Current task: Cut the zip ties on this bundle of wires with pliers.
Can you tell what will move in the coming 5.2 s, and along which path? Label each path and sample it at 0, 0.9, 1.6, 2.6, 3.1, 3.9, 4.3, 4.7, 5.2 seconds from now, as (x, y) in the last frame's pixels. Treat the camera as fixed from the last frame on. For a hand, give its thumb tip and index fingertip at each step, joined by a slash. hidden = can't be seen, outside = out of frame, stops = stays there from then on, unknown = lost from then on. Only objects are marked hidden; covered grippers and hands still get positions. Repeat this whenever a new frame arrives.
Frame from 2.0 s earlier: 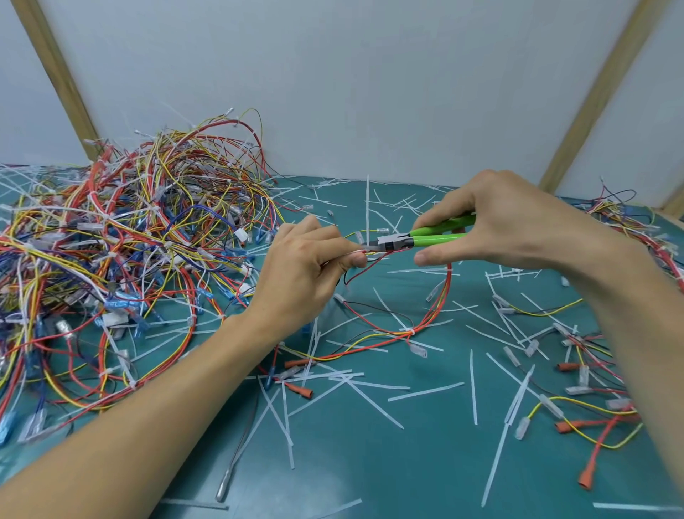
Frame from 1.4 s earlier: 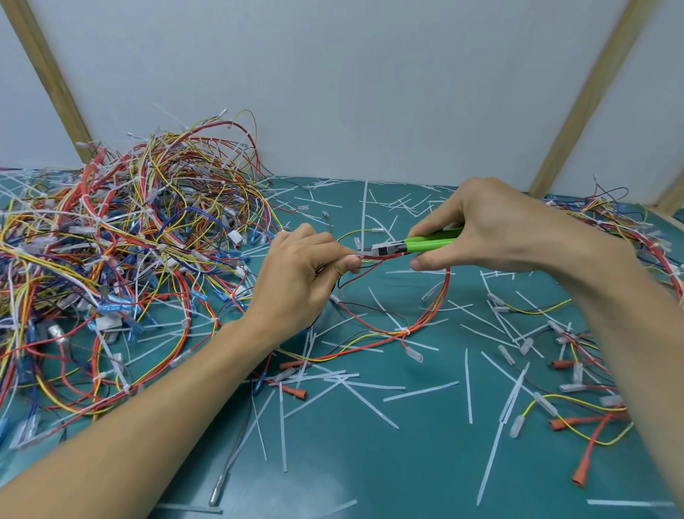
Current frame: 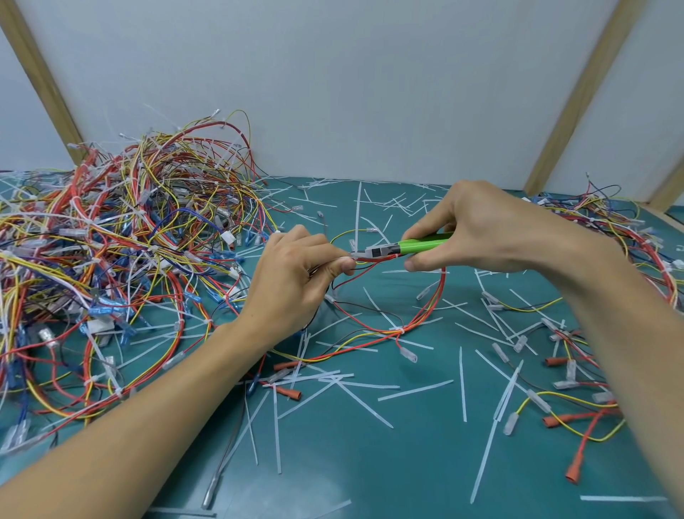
green-handled cutting pliers: (407, 246) (417, 199) (408, 198) (401, 227) (392, 233) (387, 240) stops
multicolored wire bundle with zip ties: (378, 260) (367, 246) (366, 221) (354, 242) (350, 245) (350, 251) stops
left hand: (351, 257)/(351, 268) (344, 244)/(346, 258) (350, 237)/(348, 239) (321, 226)/(335, 243) (322, 225)/(339, 241) stops
right hand: (400, 261)/(396, 252) (408, 223)/(413, 220) (394, 228)/(397, 218) (388, 248)/(399, 232) (380, 254)/(384, 235) (381, 255)/(379, 248) (380, 255)/(376, 244) (380, 255)/(370, 238) (384, 256)/(375, 247)

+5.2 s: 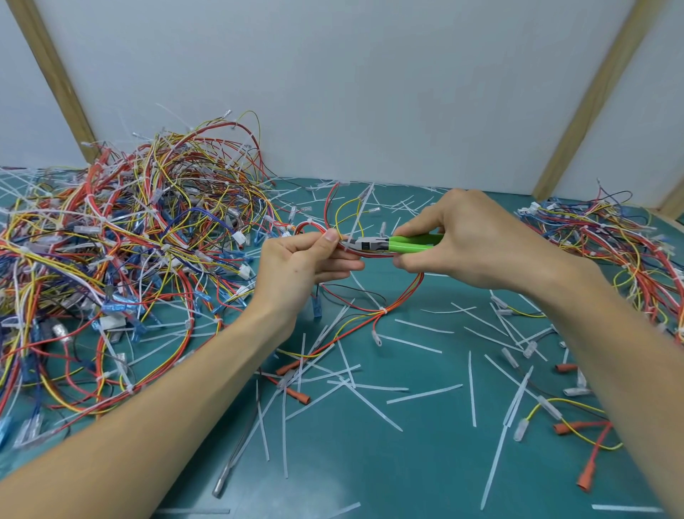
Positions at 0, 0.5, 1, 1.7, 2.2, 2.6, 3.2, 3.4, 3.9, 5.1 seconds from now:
green-handled cutting pliers: (398, 244) (406, 229) (412, 214) (409, 190) (385, 213) (398, 208) (401, 229) (399, 232) (396, 233) (396, 241)
multicolored wire bundle with zip ties: (363, 254) (360, 244) (356, 239) (344, 199) (331, 214) (329, 223) stops
left hand: (333, 231)/(351, 246) (327, 225)/(346, 237) (318, 223)/(333, 239) (331, 212)/(354, 227) (357, 232)/(356, 244) (332, 218)/(330, 225) (333, 227)/(326, 232) (330, 225)/(324, 231) (332, 230)/(325, 233) (335, 233)/(326, 238)
right hand: (395, 258)/(386, 249) (398, 246)/(399, 238) (396, 246)/(407, 242) (385, 223)/(394, 206) (362, 233)/(372, 221) (376, 223)/(388, 221) (383, 245)/(394, 233) (384, 249)/(391, 234) (381, 247)/(390, 239) (386, 251)/(386, 246)

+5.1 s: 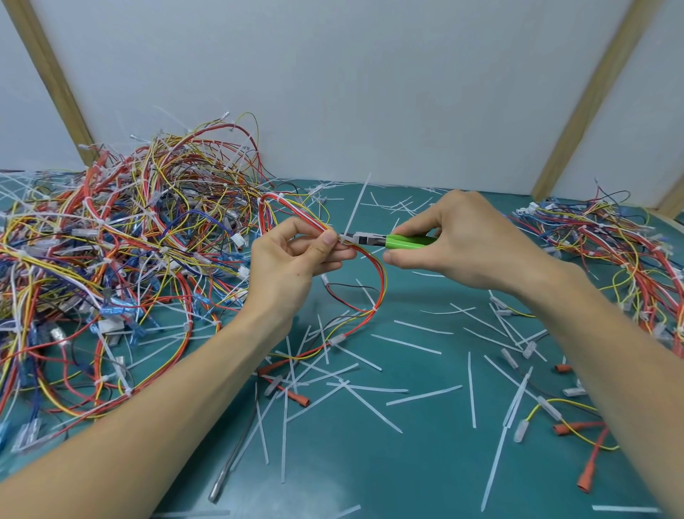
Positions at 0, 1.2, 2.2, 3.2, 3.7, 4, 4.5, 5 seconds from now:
green-handled cutting pliers: (394, 242) (407, 213) (387, 234) (385, 210) (425, 182) (435, 159) (390, 207) (387, 212)
multicolored wire bundle with zip ties: (323, 226) (315, 219) (315, 213) (330, 199) (335, 166) (323, 182) (332, 185) (319, 197)
left hand: (333, 234)/(325, 239) (321, 222)/(319, 230) (324, 217)/(324, 225) (387, 280)/(374, 281) (367, 257)/(369, 266) (343, 236)/(349, 237) (361, 237)/(366, 241) (349, 235)/(353, 256)
right hand: (385, 252)/(385, 247) (392, 246)/(398, 234) (377, 265)/(378, 252) (370, 238)/(375, 224) (402, 207)/(408, 199) (414, 163)/(421, 181) (368, 233)/(375, 222) (364, 238)/(375, 226)

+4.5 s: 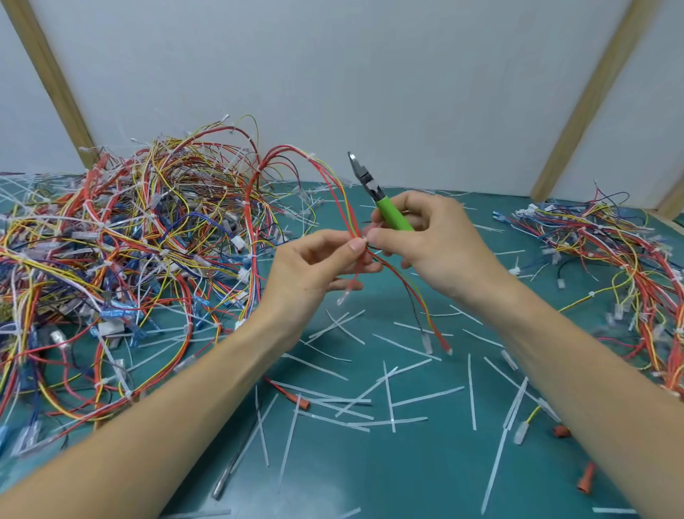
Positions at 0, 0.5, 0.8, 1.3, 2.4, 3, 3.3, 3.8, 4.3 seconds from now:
green-handled cutting pliers: (389, 210) (387, 214) (390, 215) (415, 198) (385, 245) (392, 250) stops
multicolored wire bundle with zip ties: (331, 187) (319, 200) (324, 204) (307, 193) (316, 189) (319, 192) stops
left hand: (361, 239)/(366, 243) (349, 238)/(352, 258) (362, 243)/(365, 254) (335, 228)/(339, 232) (336, 229)/(340, 240) (338, 234)/(341, 245) stops
right hand: (368, 236)/(374, 224) (364, 240)/(374, 228) (370, 239)/(377, 224) (387, 212)/(403, 218) (368, 237)/(387, 269) (372, 233)/(392, 274) (371, 234)/(396, 276) stops

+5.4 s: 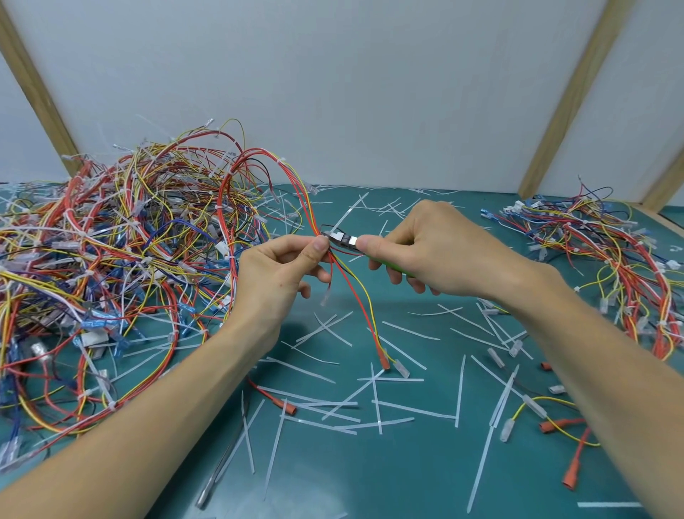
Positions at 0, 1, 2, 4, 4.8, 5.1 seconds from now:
green-handled cutting pliers: (374, 253) (423, 250) (436, 287) (436, 287) (430, 284) (420, 212)
multicolored wire bundle with zip ties: (305, 196) (290, 191) (342, 182) (503, 296) (445, 332) (436, 319)
left hand: (324, 239)/(327, 248) (309, 232)/(309, 240) (315, 225)/(316, 220) (350, 305)/(365, 334) (341, 252)/(348, 270) (336, 248)/(344, 263)
right hand: (359, 237)/(384, 278) (418, 247)/(446, 264) (415, 176)/(401, 177) (496, 214)/(503, 232) (443, 277)/(440, 272) (434, 218)/(432, 219)

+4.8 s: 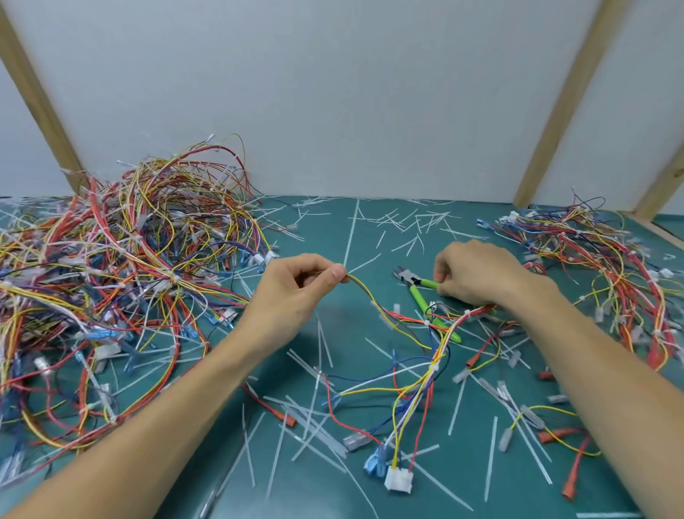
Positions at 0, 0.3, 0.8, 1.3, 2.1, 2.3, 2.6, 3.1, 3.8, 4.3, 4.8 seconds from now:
green-handled cutting pliers: (427, 294) (416, 225) (436, 176) (392, 231) (394, 242) (393, 243) (392, 244) (388, 254) (387, 251) (427, 231) (393, 251)
multicolored wire bundle with zip ties: (442, 342) (434, 330) (433, 313) (429, 303) (430, 304) (430, 305) (432, 304) (432, 305) (431, 305) (433, 299) (414, 297)
left hand: (340, 265)/(346, 282) (335, 261)/(343, 275) (328, 257)/(338, 267) (318, 249)/(331, 262) (324, 255)/(335, 261) (329, 255)/(339, 261) (331, 256)/(340, 264) (331, 257)/(340, 269) (326, 256)/(336, 267) (333, 258)/(342, 272) (303, 255)/(322, 257)
right hand: (440, 287)/(437, 282) (430, 229)/(428, 230) (441, 175)/(399, 191) (413, 254)/(386, 243) (390, 263)/(384, 241) (390, 263)/(384, 242) (389, 263)/(380, 244) (388, 268)/(379, 256) (382, 263)/(377, 257) (416, 252)/(432, 244) (397, 279)/(379, 270)

